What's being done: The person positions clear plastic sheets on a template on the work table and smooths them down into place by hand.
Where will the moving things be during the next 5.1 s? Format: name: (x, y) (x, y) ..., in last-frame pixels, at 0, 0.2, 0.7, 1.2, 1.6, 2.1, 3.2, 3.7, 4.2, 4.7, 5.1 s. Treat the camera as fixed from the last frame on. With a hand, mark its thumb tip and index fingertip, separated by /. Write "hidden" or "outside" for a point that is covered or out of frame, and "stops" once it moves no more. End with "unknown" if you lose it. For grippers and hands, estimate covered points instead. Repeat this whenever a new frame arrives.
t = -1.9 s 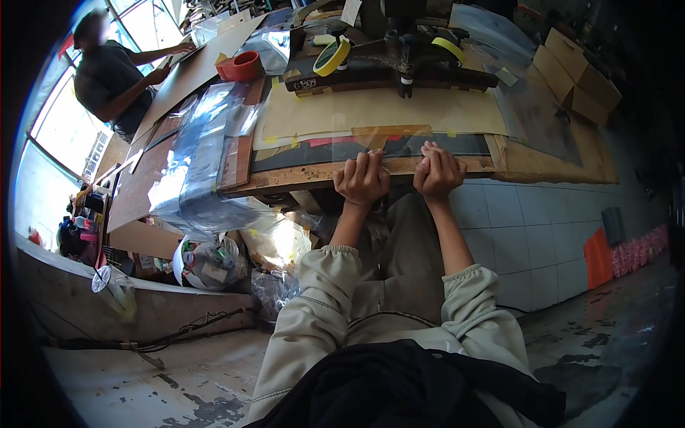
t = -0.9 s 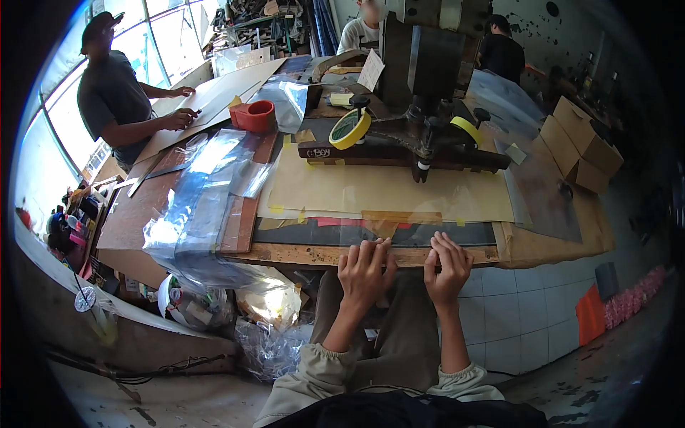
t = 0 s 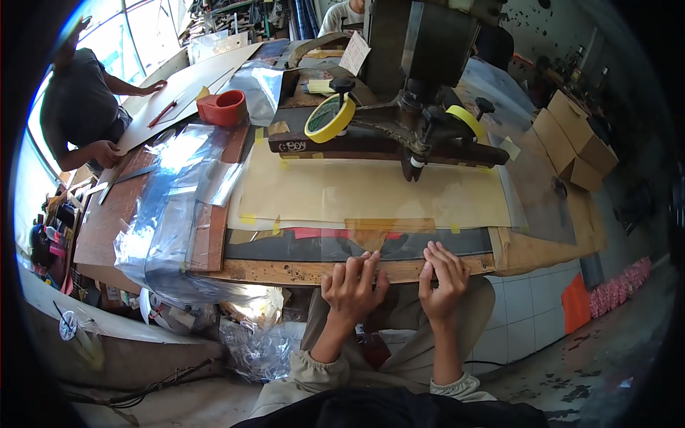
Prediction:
clear plastic sheet: (390, 247) (391, 247) (391, 247) (391, 250) (396, 256) (400, 278) (399, 259) (400, 260) (406, 258) (412, 254) (412, 239)
left hand: (376, 268)/(374, 254) (377, 267)/(374, 254) (365, 308)/(370, 276) (350, 292)/(356, 271) (354, 273)/(362, 252) (357, 340)/(367, 322) (339, 209)/(352, 182) (335, 208)/(343, 196) (337, 220)/(348, 210) (358, 233)/(352, 198) (355, 227)/(347, 194)
right hand: (429, 264)/(427, 252) (429, 264)/(427, 252) (411, 292)/(419, 257) (432, 282)/(427, 258) (455, 262)/(446, 239) (457, 363)/(453, 315) (453, 214)/(450, 194) (456, 213)/(452, 197) (465, 224)/(467, 223) (512, 197)/(508, 201) (490, 206)/(486, 204)

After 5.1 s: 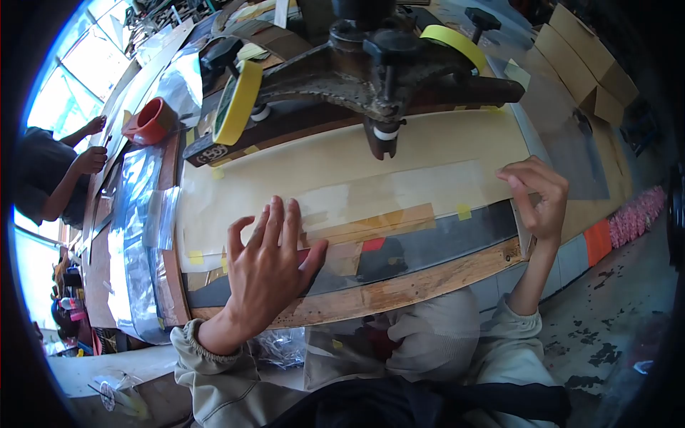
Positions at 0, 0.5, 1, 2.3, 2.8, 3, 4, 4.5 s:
clear plastic sheet: (398, 250) (389, 239) (388, 222) (383, 217) (378, 218) stops
left hand: (317, 242)/(293, 200) (337, 252)/(305, 201) (335, 250)/(309, 189) (325, 227)/(301, 171) (321, 221)/(296, 171) (318, 220)/(294, 168) (313, 214)/(293, 168) (297, 217)/(289, 168)
right hand: (512, 176)/(505, 172) (491, 180)/(483, 159) (474, 188)/(476, 147) (460, 195)/(460, 146) (464, 181)/(465, 154) (464, 178)/(464, 156) (469, 175)/(464, 152) (468, 175)/(462, 148)

